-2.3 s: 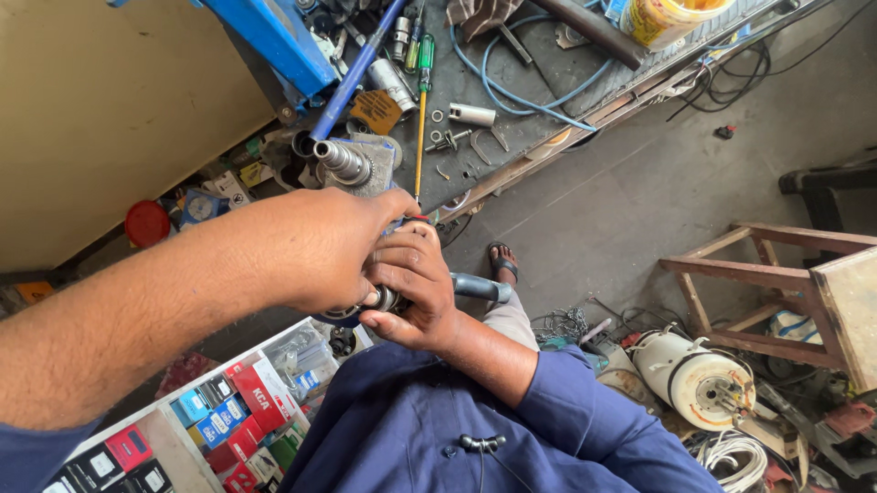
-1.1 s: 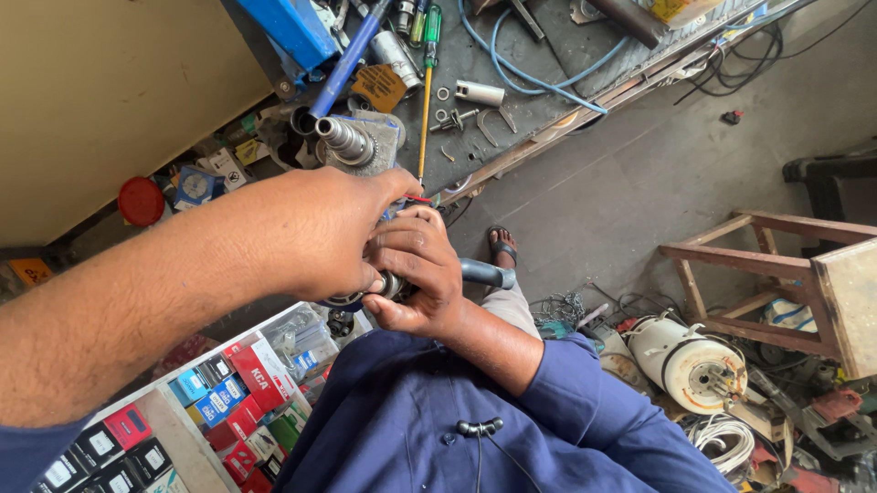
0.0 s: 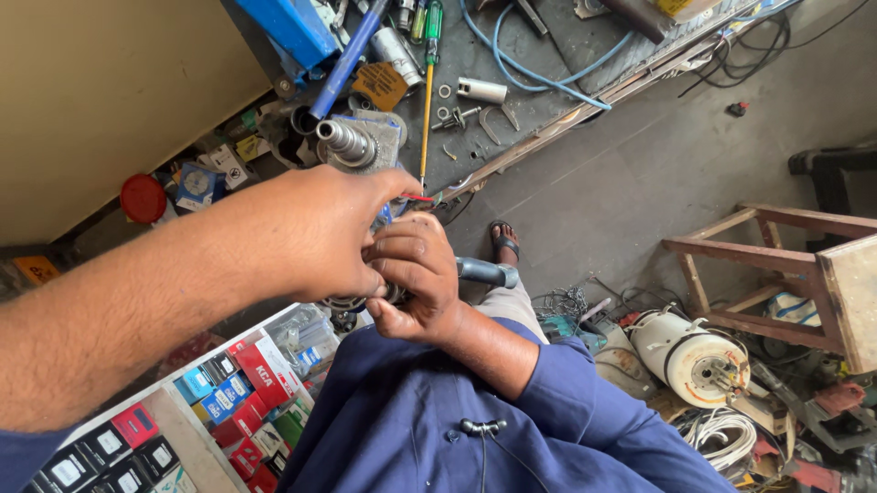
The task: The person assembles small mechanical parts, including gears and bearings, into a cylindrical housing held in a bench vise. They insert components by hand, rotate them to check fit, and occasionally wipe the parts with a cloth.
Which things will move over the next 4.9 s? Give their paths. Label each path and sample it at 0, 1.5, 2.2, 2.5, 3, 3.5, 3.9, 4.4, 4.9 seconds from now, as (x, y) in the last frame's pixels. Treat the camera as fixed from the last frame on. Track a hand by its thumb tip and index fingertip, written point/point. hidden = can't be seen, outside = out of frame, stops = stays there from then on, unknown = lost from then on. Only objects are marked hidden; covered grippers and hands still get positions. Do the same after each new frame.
round steel bearing assembly: (393, 290) (391, 294) (386, 273) (390, 266) (394, 278) (394, 276) (390, 289) (384, 279) (388, 269)
left hand: (377, 286)/(414, 182) (382, 291)/(405, 157) (257, 306)/(197, 261) (362, 334)/(336, 315) (412, 320)/(357, 294) (418, 325)/(382, 309) (394, 308)/(373, 307) (395, 311)/(385, 309) (396, 302)/(381, 308)
right hand: (366, 299)/(373, 265) (369, 295)/(379, 265) (374, 291)/(384, 258) (380, 282)/(386, 245) (401, 291)/(397, 246) (419, 275)/(408, 245) (432, 262)/(397, 289) (417, 243)/(399, 270) (415, 237)/(402, 255)

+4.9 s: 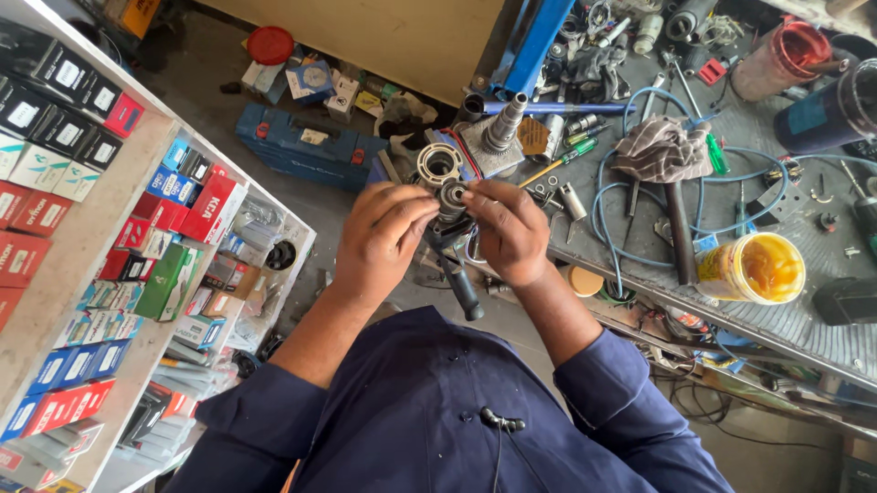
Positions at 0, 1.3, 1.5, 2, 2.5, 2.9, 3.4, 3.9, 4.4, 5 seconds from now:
left hand: (435, 215)/(433, 202) (426, 218)/(426, 119) (418, 203)/(435, 124) (424, 192)/(442, 134) (425, 195)/(443, 132) (421, 184)/(445, 157) (429, 192)/(441, 172) (435, 195)/(433, 175) (421, 208)/(429, 182) (442, 224)/(437, 190)
right hand: (478, 204)/(469, 197) (437, 215)/(462, 190) (434, 210)/(452, 184) (465, 197)/(466, 195) (451, 218)/(457, 193) (468, 202)/(459, 185) (460, 203)/(449, 178) (458, 193)/(455, 179) (437, 214)/(458, 187) (444, 219)/(459, 202)

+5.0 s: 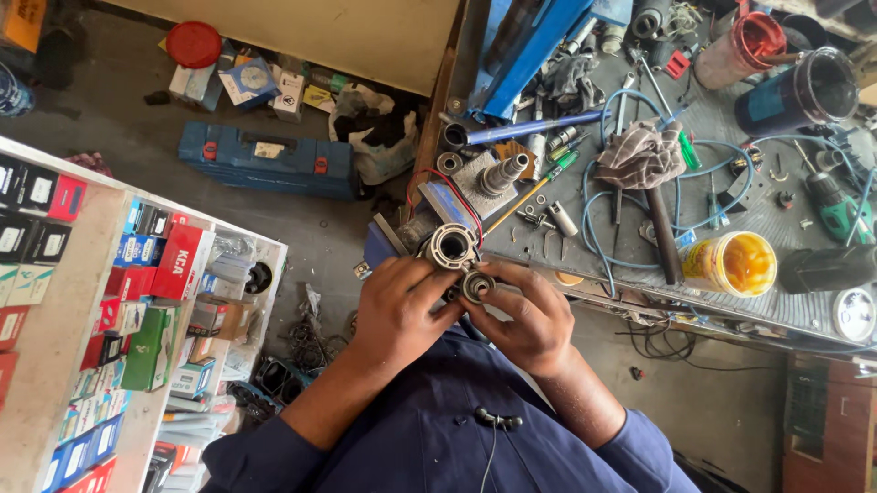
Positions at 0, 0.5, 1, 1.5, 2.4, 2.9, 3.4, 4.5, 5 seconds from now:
round steel bearing assembly: (476, 286) (481, 283) (488, 277) (501, 277) (510, 280) (489, 278) (469, 282) (467, 273) (470, 270)
short splined steel shaft: hidden hidden hidden (470, 297) (401, 309) (350, 306) (344, 310) (381, 314) (426, 289)
left hand: (463, 299)/(458, 273) (459, 296)/(457, 270) (472, 293)/(469, 271) (479, 299)/(473, 281) (405, 319)/(400, 300) (351, 317)/(347, 297) (345, 322)/(344, 300) (378, 325)/(378, 307) (412, 288)/(419, 280)
right hand: (466, 297)/(485, 288) (460, 293)/(488, 264) (484, 295)/(502, 278) (520, 287)/(521, 266) (510, 298)/(518, 259) (482, 297)/(482, 279) (450, 291)/(475, 282) (488, 284)/(474, 281) (487, 268)/(480, 273)

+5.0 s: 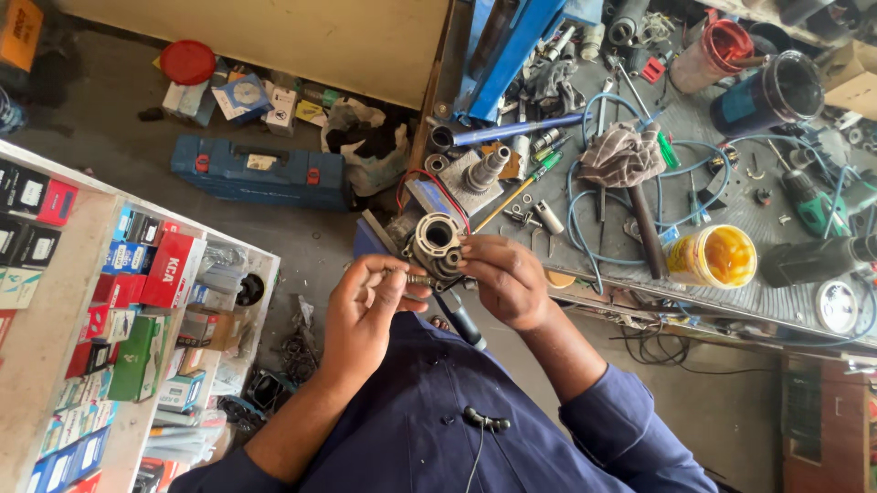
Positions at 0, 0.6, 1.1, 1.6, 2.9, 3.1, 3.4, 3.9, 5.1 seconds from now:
left hand: (398, 278)/(405, 271) (461, 276)/(464, 255) (465, 267)/(467, 255) (453, 277)/(460, 260) (459, 271)/(464, 258) (458, 274)/(464, 257) (457, 271)/(460, 262) (457, 269)/(457, 260) (455, 291)/(459, 262)
right hand: (471, 257)/(464, 260) (455, 280)/(468, 248) (455, 276)/(462, 242) (452, 287)/(474, 260) (454, 276)/(464, 242) (454, 279)/(467, 245) (453, 277)/(467, 243) (455, 279)/(465, 245) (441, 264)/(469, 258)

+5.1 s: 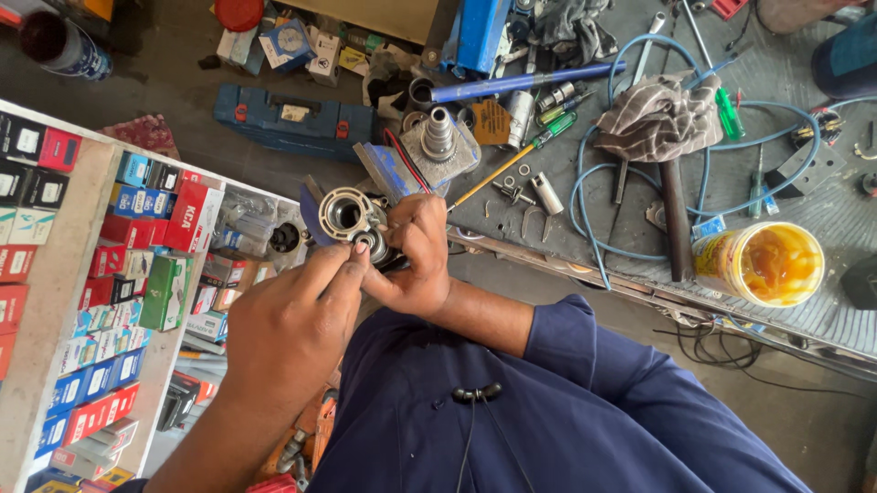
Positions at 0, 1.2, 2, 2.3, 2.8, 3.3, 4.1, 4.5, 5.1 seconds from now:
short splined steel shaft: hidden (314, 302) (322, 285) (329, 297) (335, 289) (339, 286) hidden hidden hidden
left hand: (355, 281)/(361, 248) (344, 271)/(342, 248) (361, 259)/(354, 240) (374, 270)/(344, 240) (385, 259)/(354, 241) (387, 257)/(359, 245) (351, 255)/(342, 243) (358, 260)/(350, 254) (373, 259)/(351, 240)
right hand: (359, 245)/(388, 242) (361, 267)/(391, 262) (371, 258)/(373, 217) (384, 258)/(381, 216) (393, 233)/(387, 230) (376, 233)/(372, 227) (377, 226)/(370, 226) (383, 237)/(373, 239) (396, 267)/(393, 243)

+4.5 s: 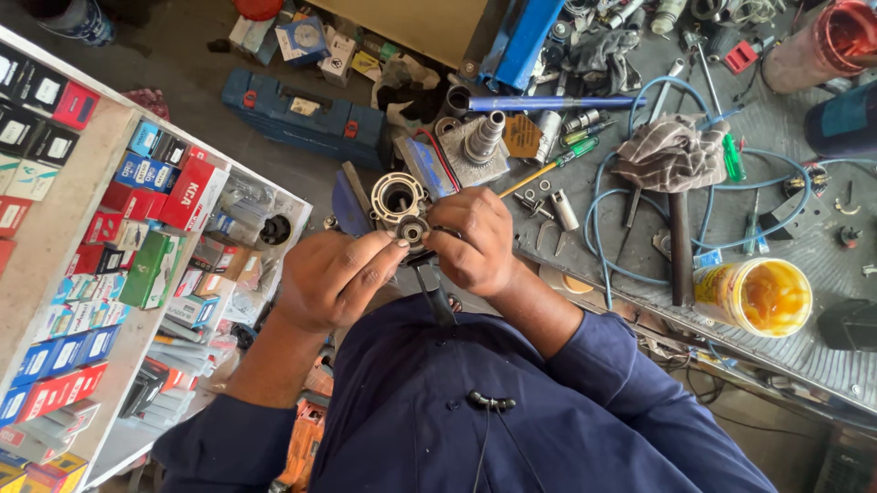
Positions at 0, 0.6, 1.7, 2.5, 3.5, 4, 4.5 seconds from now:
round steel bearing assembly: (412, 233) (417, 233) (503, 334) (562, 281) (601, 279) (653, 273) (648, 280)
short splined steel shaft: hidden hidden (454, 325) (523, 297) hidden hidden hidden
small steel gear: hidden hidden (524, 345) (612, 298) hidden hidden hidden
left hand: (401, 249)/(399, 241) (422, 248)/(406, 226) (497, 360)/(510, 321) (572, 300)/(563, 266) (612, 299)/(610, 260) (644, 223)/(681, 194) (641, 298)/(635, 279)
right hand: (429, 230)/(426, 229) (435, 260)/(438, 236) (517, 367)/(530, 329) (613, 308)/(621, 291) (625, 288)/(614, 261) (663, 273)/(640, 266) (633, 297)/(657, 261)

